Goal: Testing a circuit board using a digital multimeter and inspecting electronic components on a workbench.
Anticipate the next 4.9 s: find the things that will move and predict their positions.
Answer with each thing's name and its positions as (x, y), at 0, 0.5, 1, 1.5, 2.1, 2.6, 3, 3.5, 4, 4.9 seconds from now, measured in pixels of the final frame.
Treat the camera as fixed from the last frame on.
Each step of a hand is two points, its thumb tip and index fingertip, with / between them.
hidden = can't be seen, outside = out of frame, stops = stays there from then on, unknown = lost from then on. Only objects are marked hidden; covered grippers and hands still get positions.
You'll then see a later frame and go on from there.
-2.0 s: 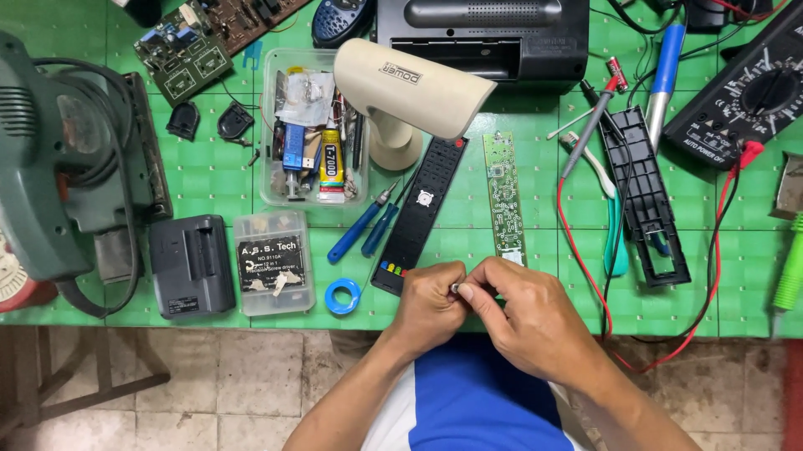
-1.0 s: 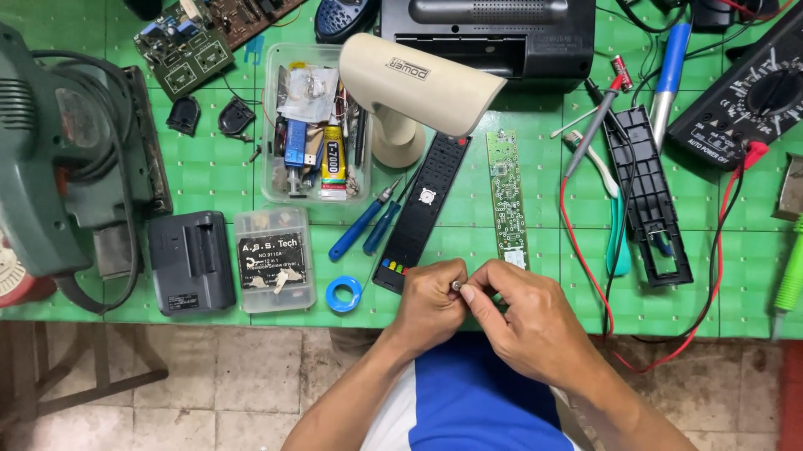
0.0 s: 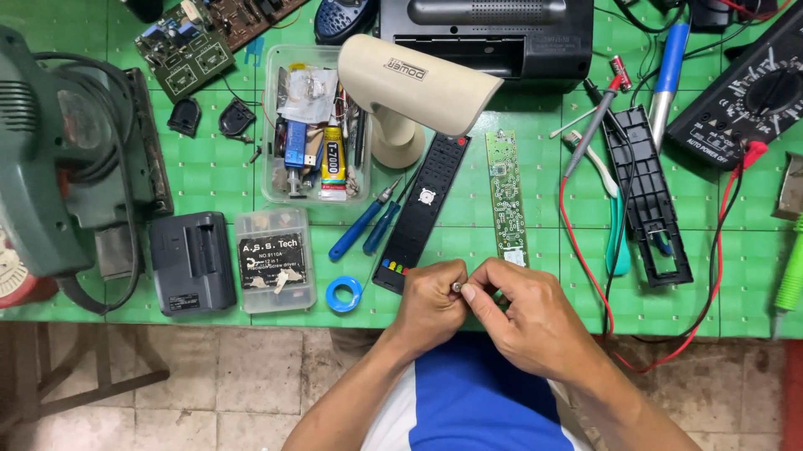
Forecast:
small AAA battery: (457, 288) (458, 289) (458, 287) (456, 288) (458, 290) (460, 290) (458, 288) (459, 285) (461, 285) (430, 252)
left hand: (460, 285)/(448, 298) (460, 285)/(450, 299) (459, 286)/(449, 298) (458, 285)/(448, 299) (460, 284)/(449, 300) (459, 286)/(450, 299) (462, 287)/(449, 298) (460, 285)/(448, 297) (461, 283)/(449, 297) (424, 229)/(447, 237)
right hand: (467, 288)/(475, 302) (468, 289)/(477, 302) (469, 289)/(477, 303) (468, 288)/(475, 301) (468, 291)/(476, 303) (469, 290)/(478, 303) (471, 290)/(478, 303) (469, 284)/(476, 297) (472, 283)/(480, 298) (538, 251)/(528, 264)

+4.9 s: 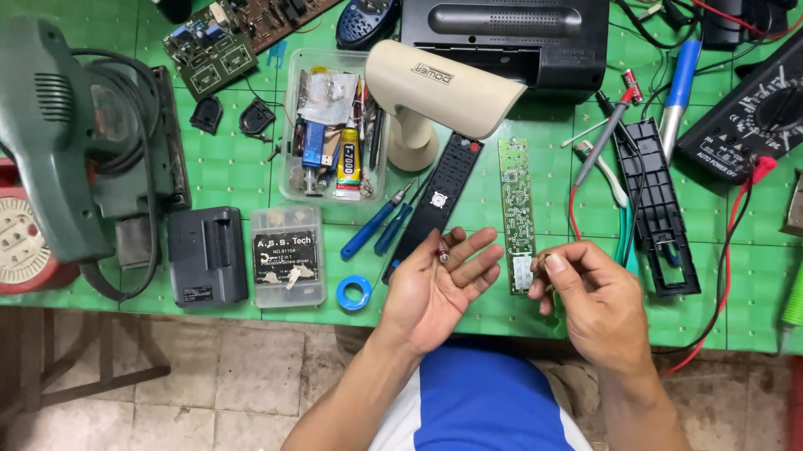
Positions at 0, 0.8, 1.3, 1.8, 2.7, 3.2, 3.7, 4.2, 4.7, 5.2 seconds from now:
small AAA battery: (443, 254) (455, 286) (452, 288) (455, 288) stops
green-handled utility knife: (552, 298) hidden hidden hidden (506, 345) hidden hidden hidden hidden hidden
left hand: (438, 231)/(461, 239) (487, 274)/(460, 291) (470, 285)/(446, 300) (471, 286)/(446, 300) (474, 282)/(457, 299) (481, 281)/(457, 297) (476, 282)/(456, 298) (473, 282)/(457, 298) (488, 282)/(459, 298) (484, 281)/(459, 299)
right hand: (551, 256)/(540, 269) (489, 291)/(483, 297) (466, 291)/(467, 307) (467, 289)/(473, 309) (471, 286)/(477, 304) stops

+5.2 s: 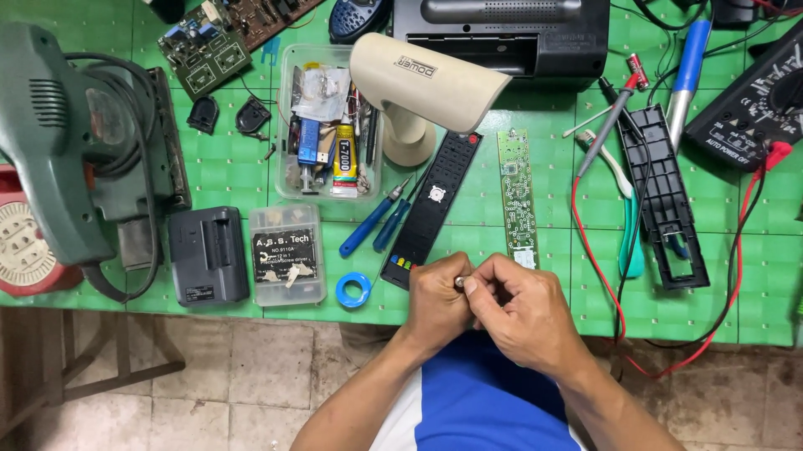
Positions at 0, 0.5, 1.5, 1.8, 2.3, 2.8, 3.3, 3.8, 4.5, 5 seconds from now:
left hand: (482, 276)/(456, 295) (471, 279)/(454, 295) (479, 283)/(447, 298) (475, 286)/(450, 299) (474, 290)/(457, 301) (473, 287)/(461, 283) (483, 269)/(449, 294) (482, 261)/(453, 291) stops

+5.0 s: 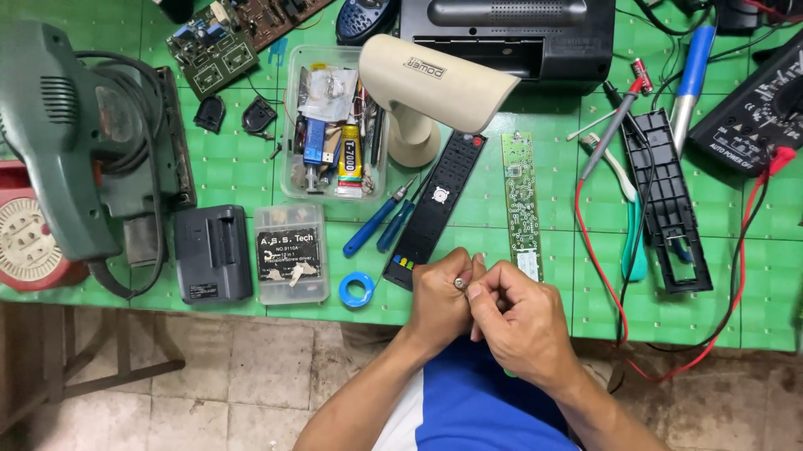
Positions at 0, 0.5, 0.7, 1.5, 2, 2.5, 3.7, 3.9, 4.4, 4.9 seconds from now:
left hand: (482, 258)/(453, 291) (484, 260)/(461, 293) (483, 260)/(458, 292) (487, 266)/(460, 296) (480, 280)/(462, 297) stops

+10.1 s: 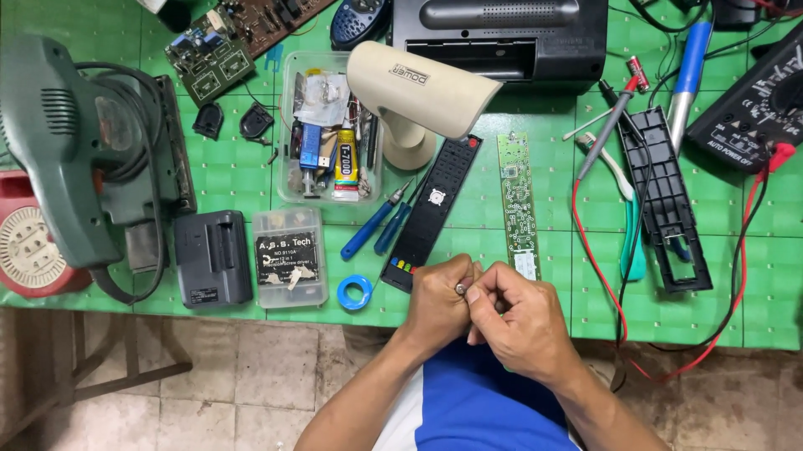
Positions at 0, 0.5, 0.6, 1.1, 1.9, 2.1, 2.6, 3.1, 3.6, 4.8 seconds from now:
green-handled utility knife: (501, 341) (499, 340) (511, 336) (574, 317) (681, 285) (760, 276) (771, 241) (763, 267) (763, 267) hidden
teal and white toothbrush: (630, 200) (630, 200) (630, 200) (630, 200) (630, 200) (630, 200) (630, 200) (630, 200) (613, 176) (681, 167)
right hand: (469, 292)/(476, 308) (470, 290)/(479, 307) (470, 292)/(478, 309) (470, 290)/(475, 306) (694, 244)/(683, 229) (792, 228)/(787, 217) (769, 237)/(774, 230) (624, 201)/(640, 182) (605, 170)/(621, 176) (652, 158)/(657, 153)

